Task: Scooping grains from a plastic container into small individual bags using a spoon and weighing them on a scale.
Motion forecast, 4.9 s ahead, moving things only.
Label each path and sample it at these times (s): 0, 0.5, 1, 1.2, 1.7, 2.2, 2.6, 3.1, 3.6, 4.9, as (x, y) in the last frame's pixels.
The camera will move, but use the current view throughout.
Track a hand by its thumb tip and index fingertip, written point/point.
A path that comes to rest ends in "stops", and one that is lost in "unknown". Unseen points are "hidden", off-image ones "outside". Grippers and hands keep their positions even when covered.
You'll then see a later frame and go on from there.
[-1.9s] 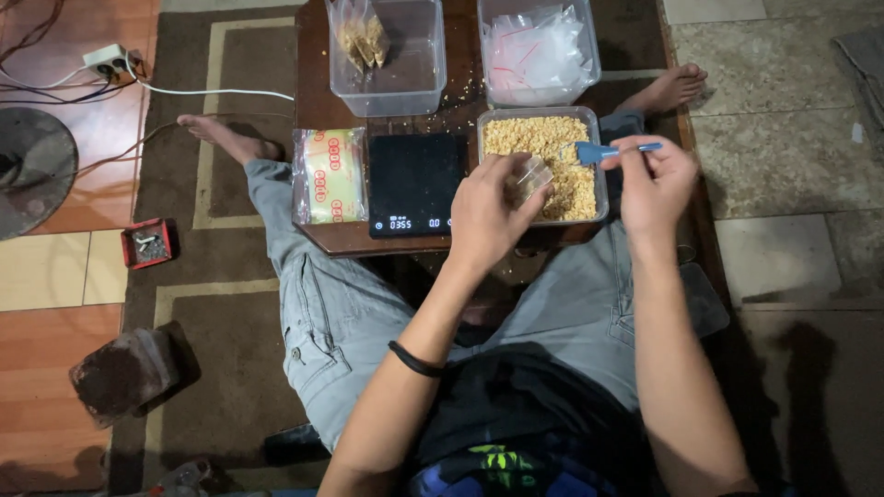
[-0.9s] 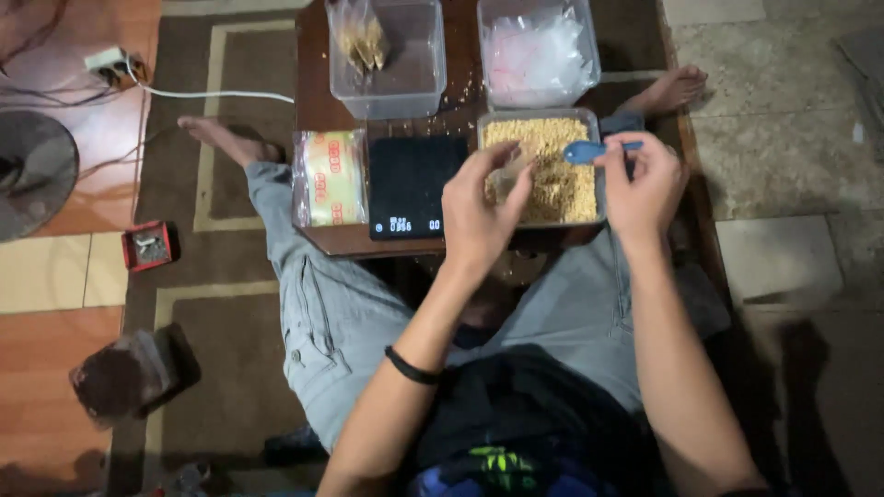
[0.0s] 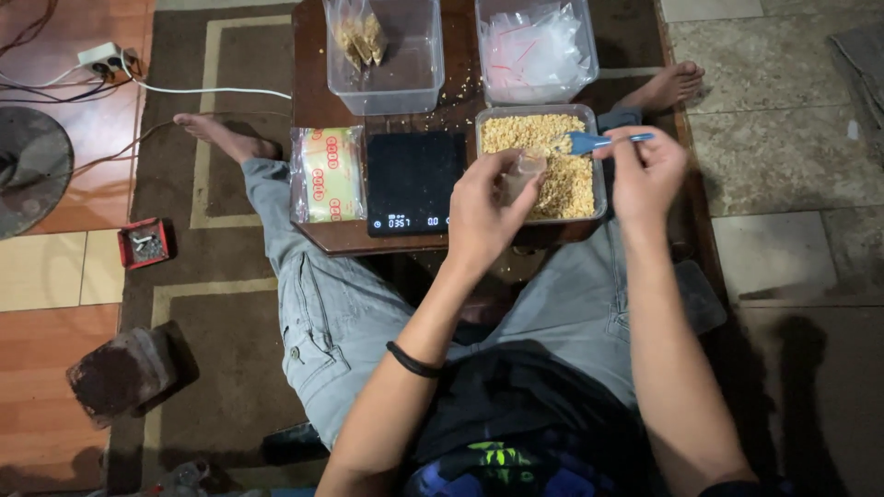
blue plastic spoon: (606, 141) (578, 149) (613, 163) (601, 168) (606, 157) (600, 156) (585, 175) (618, 152) (608, 159) (611, 146)
right hand: (618, 137)/(605, 135) (592, 148)/(582, 146) (623, 161)/(618, 159) (609, 165)/(603, 166) (620, 153)/(607, 152) (615, 151)/(603, 152) (591, 168)/(586, 174) (629, 149)/(617, 146) (622, 155)/(611, 153) (624, 141)/(608, 140)

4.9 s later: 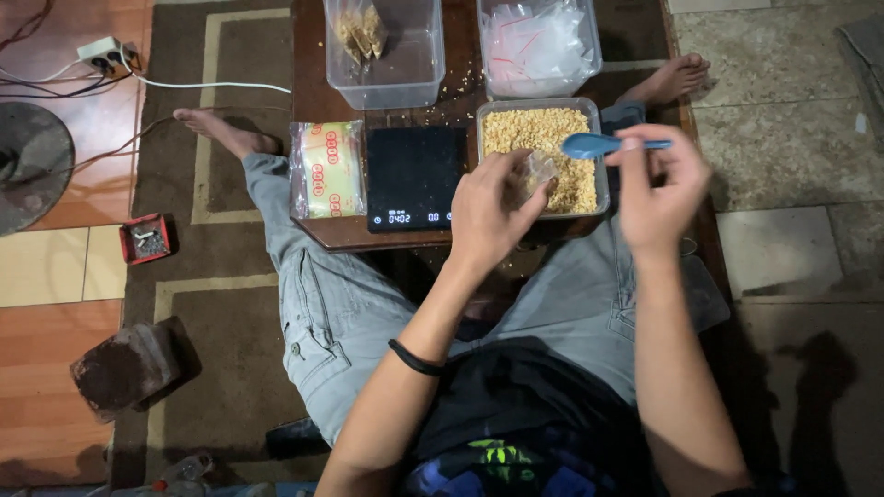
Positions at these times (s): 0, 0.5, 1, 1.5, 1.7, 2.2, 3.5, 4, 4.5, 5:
blue plastic spoon: (613, 144) (576, 182) (576, 177) (621, 147) (608, 144) (616, 150) (633, 138) (579, 150) (611, 148) (582, 185)
small clear plastic bag: (532, 175) (501, 165) (513, 168) (520, 177) (524, 177) (510, 174) (518, 178) (521, 177) (521, 176) (511, 175)
left hand: (547, 188)/(530, 155) (521, 165)/(505, 131) (531, 176)/(513, 146) (537, 186)/(522, 156) (539, 187)/(523, 157) (530, 180)/(515, 153) (538, 183)/(526, 150) (544, 182)/(529, 148) (540, 182)/(530, 146) (532, 169)/(523, 146)
right hand: (627, 138)/(610, 137) (582, 181)/(574, 180) (580, 179)/(573, 176) (633, 142)/(620, 141) (620, 138)/(605, 135) (630, 147)/(617, 145) (650, 136)/(632, 130) (592, 147)/(585, 147) (630, 145)/(614, 143) (592, 184)/(590, 179)

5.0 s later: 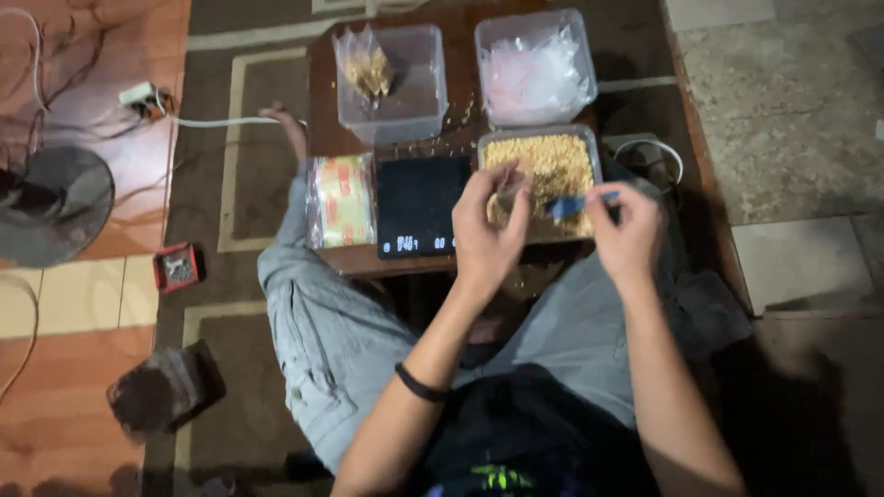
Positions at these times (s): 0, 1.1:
small clear plastic bag: (507, 197) (525, 194)
left hand: (527, 191)/(517, 170) (524, 222)/(512, 205)
right hand: (591, 201)/(589, 196) (528, 200)/(541, 195)

